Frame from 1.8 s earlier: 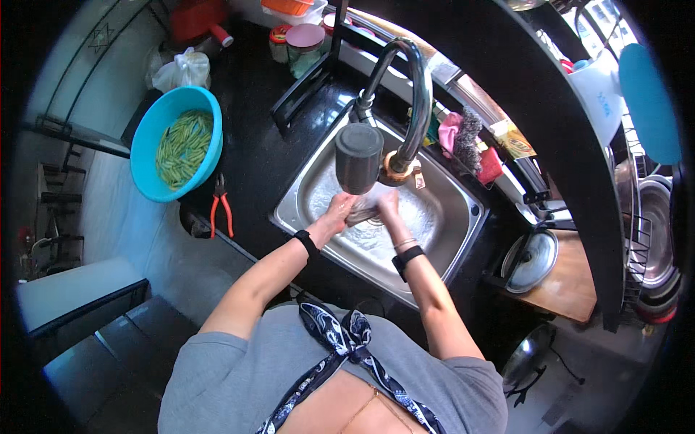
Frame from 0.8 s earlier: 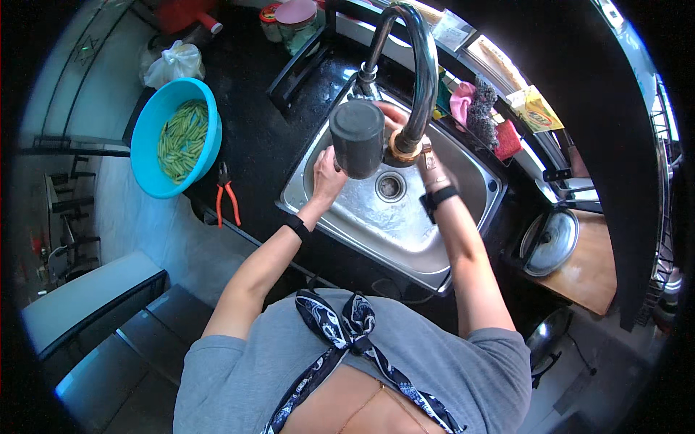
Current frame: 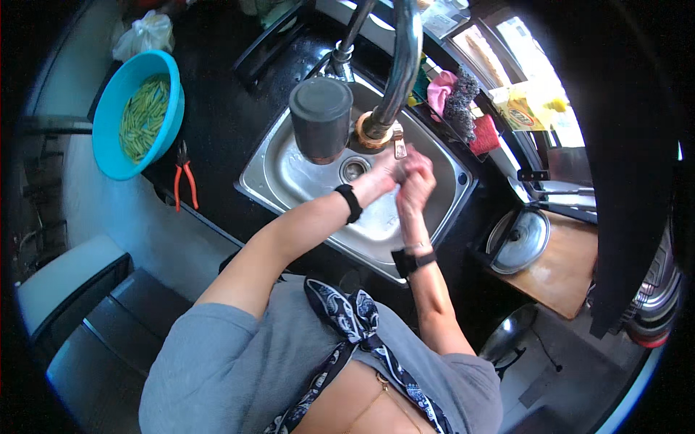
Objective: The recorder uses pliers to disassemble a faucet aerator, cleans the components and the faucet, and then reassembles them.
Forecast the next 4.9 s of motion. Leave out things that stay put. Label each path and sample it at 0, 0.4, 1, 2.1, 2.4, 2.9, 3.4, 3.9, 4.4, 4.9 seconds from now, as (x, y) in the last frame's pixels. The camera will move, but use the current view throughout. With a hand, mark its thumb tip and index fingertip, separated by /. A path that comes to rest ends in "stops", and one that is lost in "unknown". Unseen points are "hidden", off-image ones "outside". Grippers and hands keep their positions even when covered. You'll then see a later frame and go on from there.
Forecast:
small gray cleaning cloth: (400, 173) hidden hidden (481, 173) (377, 75) (459, 182) (385, 260) (251, 168) (320, 61) (234, 158)
orange-handled pliers: (184, 171) (184, 171) (184, 171) (184, 171) (184, 171) (184, 165) (188, 188) (170, 209) (165, 206) (152, 204)
left hand: (409, 148)/(408, 150) (415, 221)/(417, 233) (362, 198)/(356, 202) (234, 156)/(225, 137) (202, 174)/(184, 156) (194, 180)/(180, 160) (204, 189)/(201, 178) (193, 207)/(192, 183) (192, 219)/(191, 196) (183, 215)/(179, 190)
right hand: (406, 166)/(406, 169) (379, 255)/(382, 252) (324, 230)/(325, 225) (462, 153)/(468, 152) (375, 99)/(372, 92) (454, 196)/(452, 191) (389, 268)/(392, 261) (257, 175)/(254, 166) (300, 73)/(315, 51) (237, 170)/(228, 158)

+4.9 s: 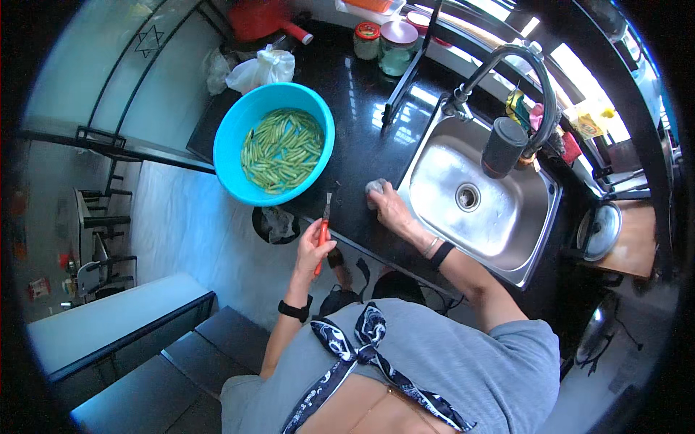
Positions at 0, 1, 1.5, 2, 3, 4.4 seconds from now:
small gray cleaning cloth: (376, 190) (443, 276) (526, 318) (531, 286) hidden (391, 140)
orange-handled pliers: (325, 227) (333, 249) (360, 234) (388, 221) (419, 223) (253, 290)
left hand: (335, 243)/(326, 220) (336, 254)/(331, 226) (351, 238)/(349, 211) (371, 228)/(370, 201) (408, 233)/(392, 216) (251, 276)/(254, 268)
right hand: (380, 200)/(370, 190) (450, 298)/(440, 293) (512, 312)/(518, 307) (517, 292)/(531, 282) (502, 138)/(502, 134) (401, 128)/(387, 116)

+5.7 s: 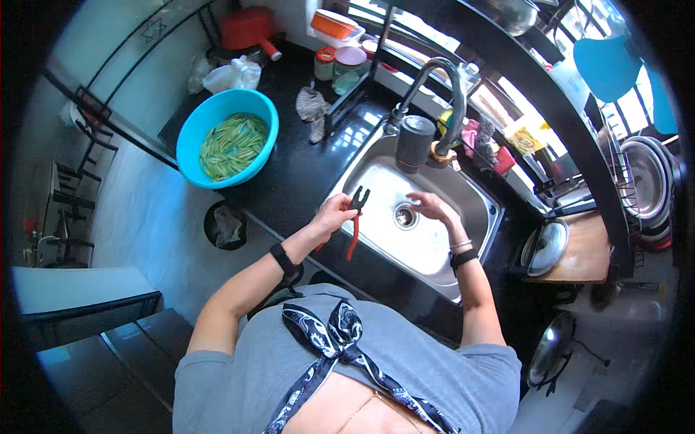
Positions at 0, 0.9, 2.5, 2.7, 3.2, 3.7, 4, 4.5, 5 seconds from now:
small gray cleaning cloth: (313, 110) (313, 110) (313, 110) (313, 110) (313, 110) (313, 110) (315, 145) (396, 185) (404, 190)
orange-handled pliers: (352, 215) (405, 202) (389, 194) (397, 194) (430, 214) (501, 253) stops
left hand: (356, 211)/(354, 206) (407, 181)/(413, 184) (396, 173)/(393, 174) (405, 175)/(400, 176) (397, 183)/(397, 182) (315, 135)/(311, 110) (325, 166)/(318, 164) (386, 181)/(388, 187) (395, 180)/(397, 183)
right hand: (406, 206)/(404, 196) (415, 191)/(416, 182) (395, 177)/(398, 174) (396, 199)/(401, 184) (428, 226)/(427, 206) (490, 256)/(504, 252) (477, 240)/(494, 228) (399, 178)/(394, 176) (404, 182)/(402, 189)

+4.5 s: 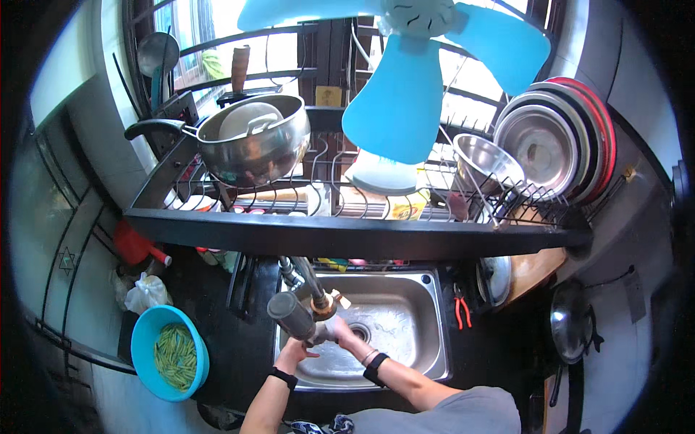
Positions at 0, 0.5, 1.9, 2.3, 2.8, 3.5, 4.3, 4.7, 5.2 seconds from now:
small gray cleaning cloth: (318, 333) (332, 329) (316, 329) (328, 334) (321, 328) (325, 334) (312, 341) (322, 344) hidden
left hand: (313, 328)/(319, 330) (322, 321)/(325, 322) (310, 318)/(317, 315) (315, 324)/(321, 320) (317, 321)/(323, 320) (322, 345)/(321, 339) (314, 339)/(314, 332) (316, 319)/(314, 318) (321, 321)/(322, 317)
right hand: (322, 319)/(318, 319) (333, 314)/(336, 318) (316, 319)/(316, 320) (320, 310)/(324, 313) (306, 331)/(311, 326) (326, 316)/(320, 312) (316, 318)/(310, 323) (319, 317)/(311, 322) (323, 335)/(321, 337)

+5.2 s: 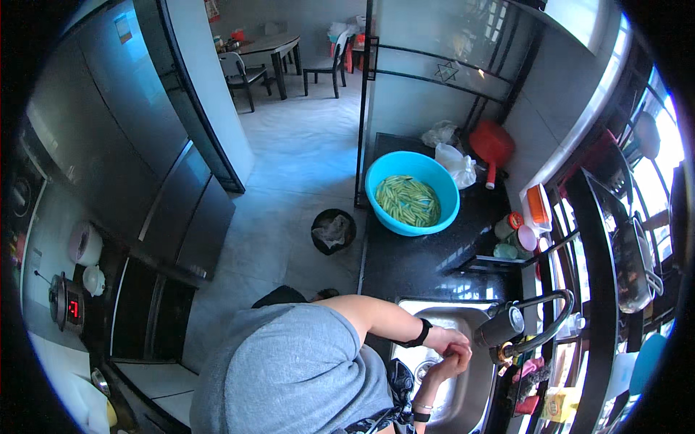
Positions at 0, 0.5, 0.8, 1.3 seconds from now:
left hand: (462, 355)/(464, 357) (442, 381)/(439, 387) (426, 380)/(425, 382) (421, 371)/(428, 376)
right hand: (456, 359)/(455, 357) (410, 368)/(412, 370) (396, 365)/(400, 366) (402, 368)/(404, 364)

